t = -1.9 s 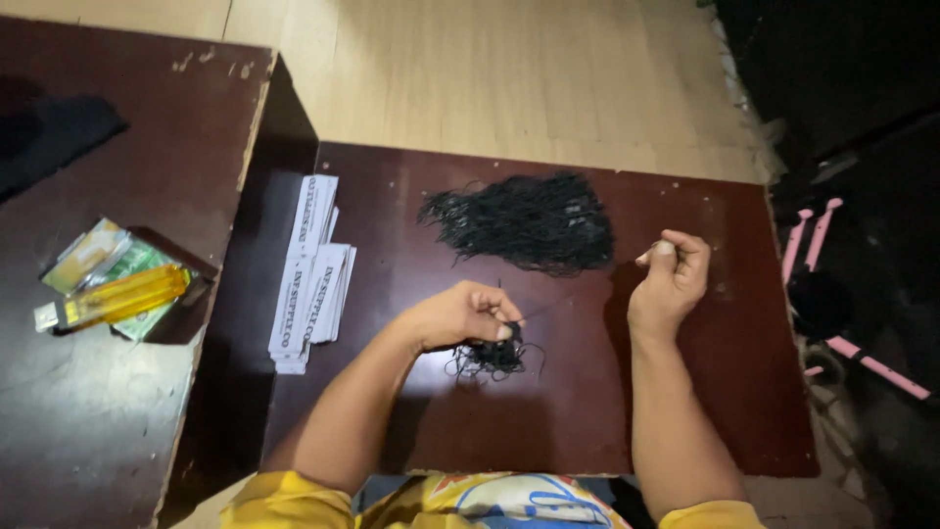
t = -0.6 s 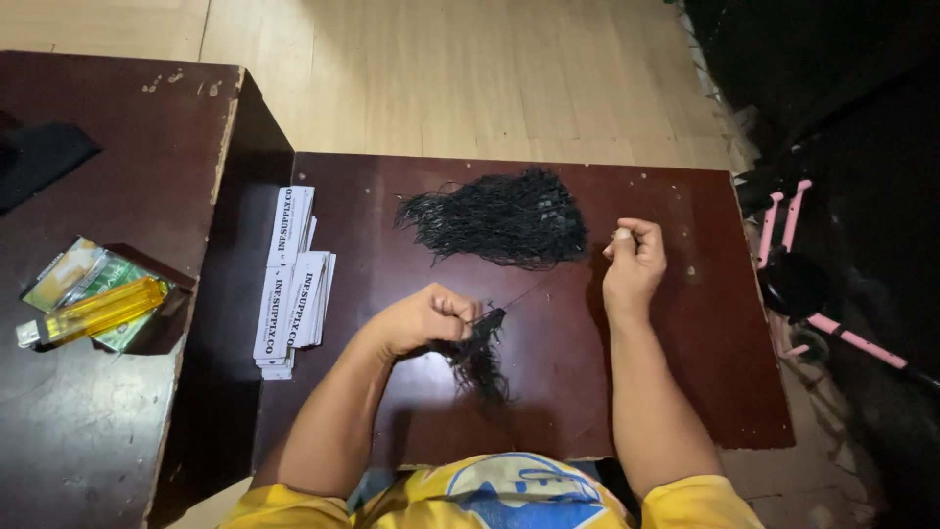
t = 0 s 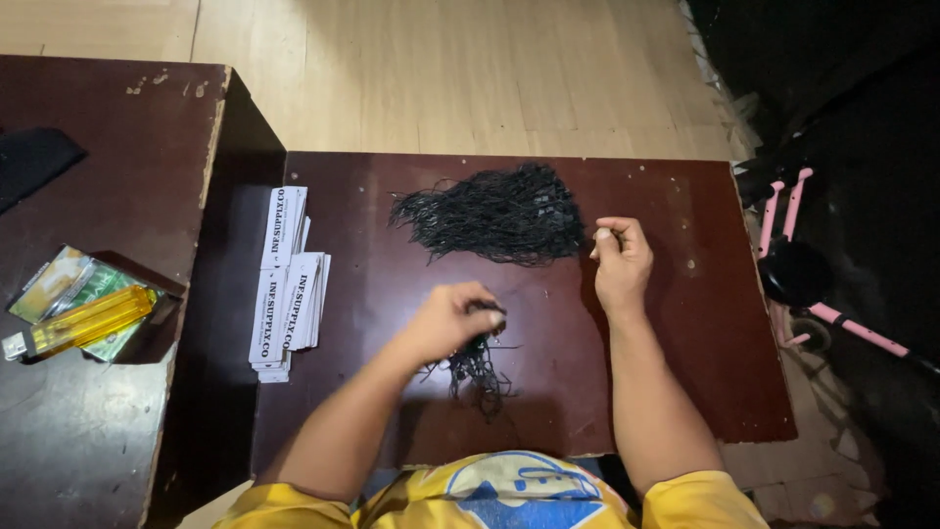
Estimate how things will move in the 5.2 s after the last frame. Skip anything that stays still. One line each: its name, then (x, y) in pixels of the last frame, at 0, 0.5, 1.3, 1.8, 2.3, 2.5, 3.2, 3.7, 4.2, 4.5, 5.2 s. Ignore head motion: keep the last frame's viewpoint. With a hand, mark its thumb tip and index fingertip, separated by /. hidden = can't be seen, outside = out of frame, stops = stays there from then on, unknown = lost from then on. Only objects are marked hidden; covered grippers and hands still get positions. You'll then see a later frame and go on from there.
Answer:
small tangle of black tag strings: (474, 357) (466, 339) (473, 341) (467, 335) (469, 336) (469, 336) (470, 335) (466, 326) (465, 327) (461, 325) (469, 325)
left hand: (498, 325)/(499, 311) (459, 305)/(469, 287) (482, 325)/(485, 325) (486, 309)/(490, 295) (486, 297)/(486, 284) (489, 298)/(486, 292) (492, 301)/(490, 291) (475, 280)/(478, 284) (475, 281)/(476, 287) (475, 272)/(473, 281) (481, 284)/(483, 290)
right hand: (605, 234)/(600, 225) (597, 235)/(593, 225) (486, 323)/(475, 275) (504, 296)/(499, 293) (504, 289)/(501, 293) (502, 293)/(499, 296) (501, 288)/(503, 301) (523, 270)/(515, 274) (513, 281)/(509, 285) (526, 272)/(522, 273) (507, 286)/(506, 293)

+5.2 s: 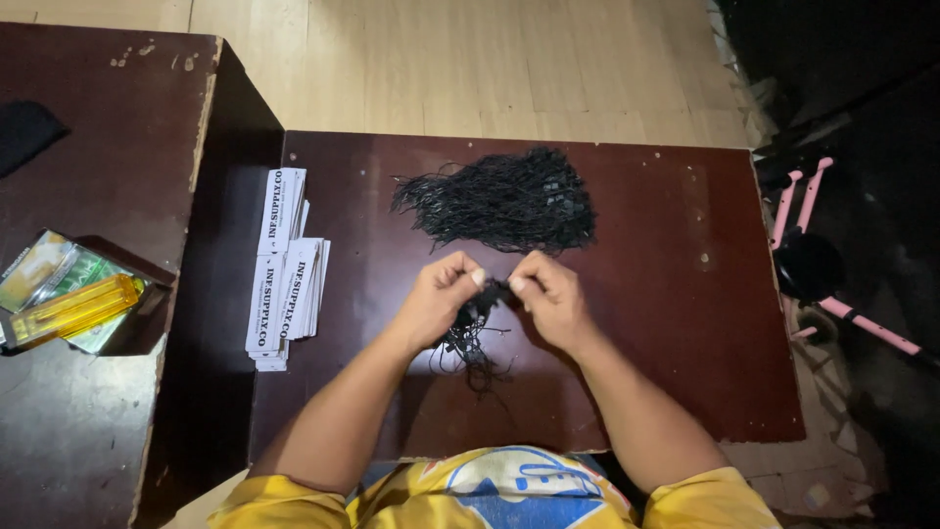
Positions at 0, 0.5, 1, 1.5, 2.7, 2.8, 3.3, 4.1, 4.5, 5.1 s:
small tangle of black tag strings: (472, 319) (465, 324) (464, 320) (469, 322) (465, 315) (468, 314) (473, 311) (481, 312) (460, 332) (459, 342)
left hand: (485, 277)/(487, 282) (484, 279)/(483, 275) (479, 276)/(485, 271) (486, 281)/(487, 283) (481, 275)/(480, 276) (489, 283)/(488, 280) (479, 283)/(478, 279) (490, 291)/(487, 290) (471, 308)/(460, 316) (491, 320)/(498, 318)
right hand: (512, 279)/(511, 287) (551, 250)/(554, 258) (520, 276)/(512, 270) (520, 275)/(515, 280) (511, 283)/(510, 268) (502, 293)/(506, 280) (519, 277)/(525, 290) (533, 273)/(535, 265) (531, 284)/(531, 272) (615, 233)/(626, 219)

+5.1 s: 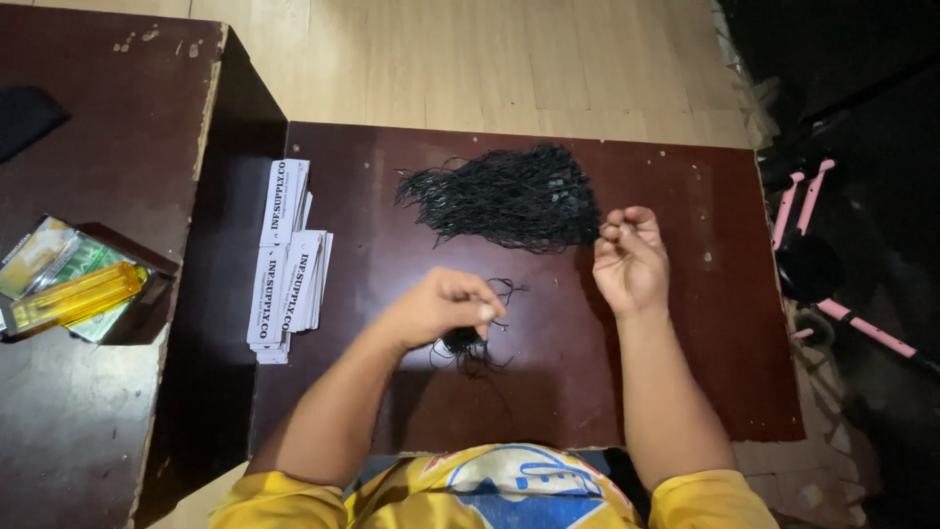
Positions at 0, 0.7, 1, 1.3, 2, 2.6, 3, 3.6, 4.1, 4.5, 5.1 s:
single black tag string: (555, 270) (530, 267) (495, 289) (495, 297) (519, 302) (543, 271) (517, 242) (504, 232) (512, 206) hidden hidden
left hand: (493, 316)/(500, 314) (474, 288)/(493, 268) (490, 291)/(509, 261) (490, 302)/(508, 252) (513, 310)/(513, 251) (512, 306)/(505, 312) (455, 243)/(465, 252) (430, 220)/(425, 236) (436, 212)/(437, 202) (438, 189)/(439, 179) (463, 240)/(475, 223)
right hand: (618, 229)/(630, 215) (582, 253)/(587, 239) (507, 297)/(499, 275) (506, 296)/(503, 299) (530, 292)/(528, 280) (582, 234)/(570, 227) (589, 233)/(591, 217) (574, 233)/(578, 229) (592, 209)/(582, 209) (579, 210)/(576, 193) (523, 297)/(521, 289)

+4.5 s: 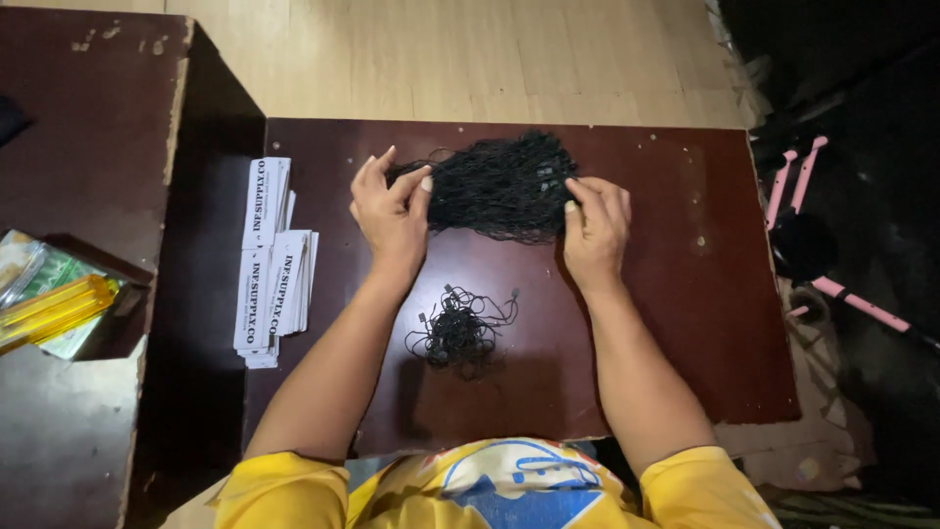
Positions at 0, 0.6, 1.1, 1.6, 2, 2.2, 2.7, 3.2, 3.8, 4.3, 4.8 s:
single black tag string: hidden hidden (506, 285) (523, 251) (528, 254) (495, 279) (483, 292) (485, 289) (488, 280) (474, 235) (493, 221)
left hand: (426, 183)/(427, 173) (453, 235)/(465, 218) (500, 268)/(500, 242) (470, 256)/(471, 260) (469, 274)/(472, 264) (479, 281)/(485, 263) (472, 283)/(464, 272) (471, 304)/(470, 298) (484, 278)/(480, 274) (416, 220)/(420, 216) (416, 213)/(420, 207)
right hand: (571, 201)/(567, 183) (516, 291)/(514, 283) (517, 269)/(517, 273) (586, 222)/(582, 216) (589, 222)/(586, 212) (516, 286)/(506, 272) (494, 289)/(492, 296) (502, 276)/(496, 278) (495, 282)/(492, 288) (541, 255)/(528, 249) (571, 221)/(567, 217)

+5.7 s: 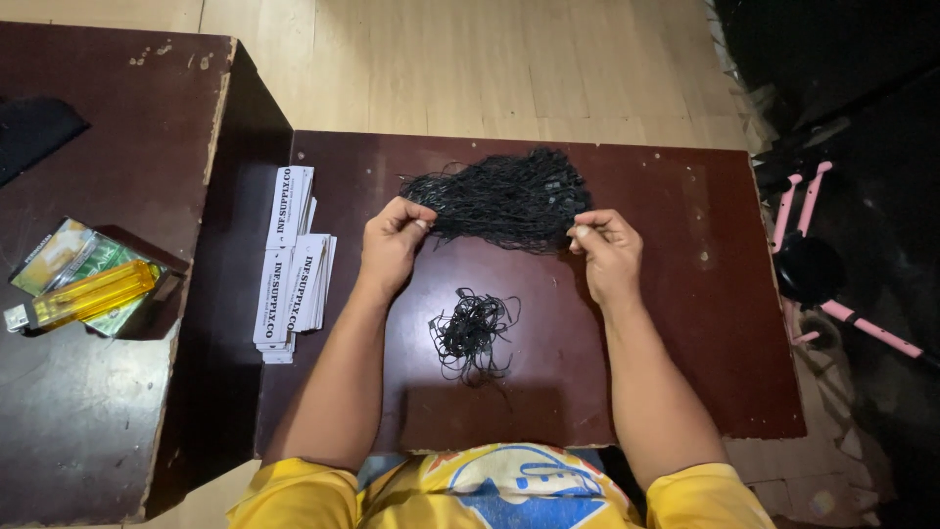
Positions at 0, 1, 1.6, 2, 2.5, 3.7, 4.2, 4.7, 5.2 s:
small tangle of black tag strings: (472, 331) (472, 331) (472, 331) (474, 334) (470, 324) (464, 300) (470, 307) (476, 314) (477, 335)
single black tag string: hidden hidden hidden hidden hidden hidden hidden (507, 290) (528, 301)
left hand: (421, 225)/(432, 215) (433, 219)/(439, 200) (458, 251)/(466, 242) (475, 321)/(478, 298) (476, 304)/(486, 295) (439, 262)/(441, 259) (458, 306)/(457, 290) (457, 297)/(467, 290) (512, 326)/(510, 310)
right hand: (578, 229)/(580, 219) (560, 228)/(567, 202) (504, 307)/(503, 309) (504, 301)/(509, 302) (495, 304)/(507, 302) (515, 280)/(510, 282) (484, 325)/(492, 317) (523, 279)/(521, 266) (542, 275)/(545, 261)

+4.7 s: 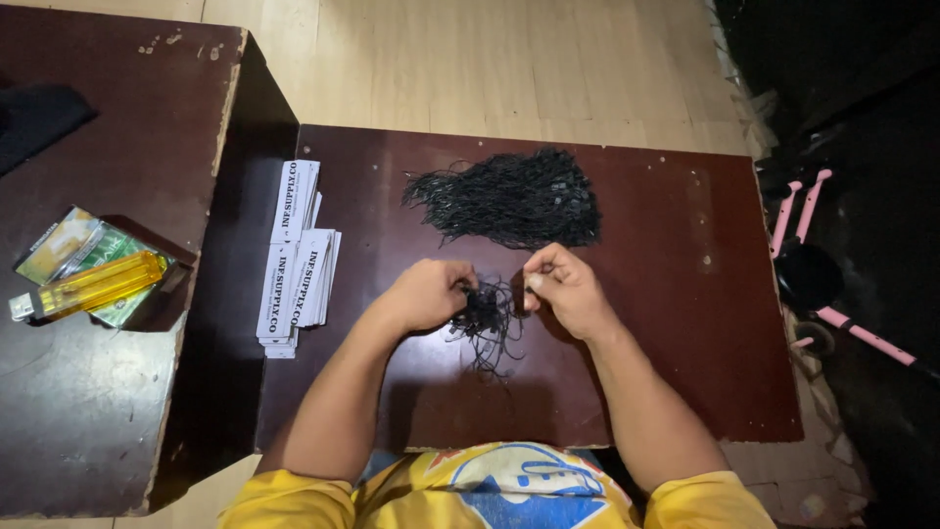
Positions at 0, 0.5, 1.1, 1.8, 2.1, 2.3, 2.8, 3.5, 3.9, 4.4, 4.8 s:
small tangle of black tag strings: (483, 314) (484, 336) (477, 323) (481, 331) stops
single black tag string: (513, 291) (534, 302) (532, 266) (520, 263) (519, 298) (531, 294) (517, 231) hidden hidden hidden hidden
left hand: (463, 296)/(473, 289) (517, 326)/(515, 310) (486, 288)/(494, 286) (485, 266)/(469, 256) (524, 295)/(516, 256) (531, 312)/(535, 308) (451, 226)/(460, 230) (455, 222)/(436, 188) (441, 226)/(443, 197) (461, 250)/(473, 242) (488, 266)/(494, 254)
right hand: (529, 280)/(527, 266) (548, 276)/(552, 262) (585, 242)/(580, 233) (563, 267)/(562, 249) (519, 293)/(519, 287) (537, 270)/(535, 264) (583, 234)/(587, 224) (585, 219)/(584, 212) (550, 254)/(544, 251) (486, 302)/(482, 299) (500, 299)/(501, 301)

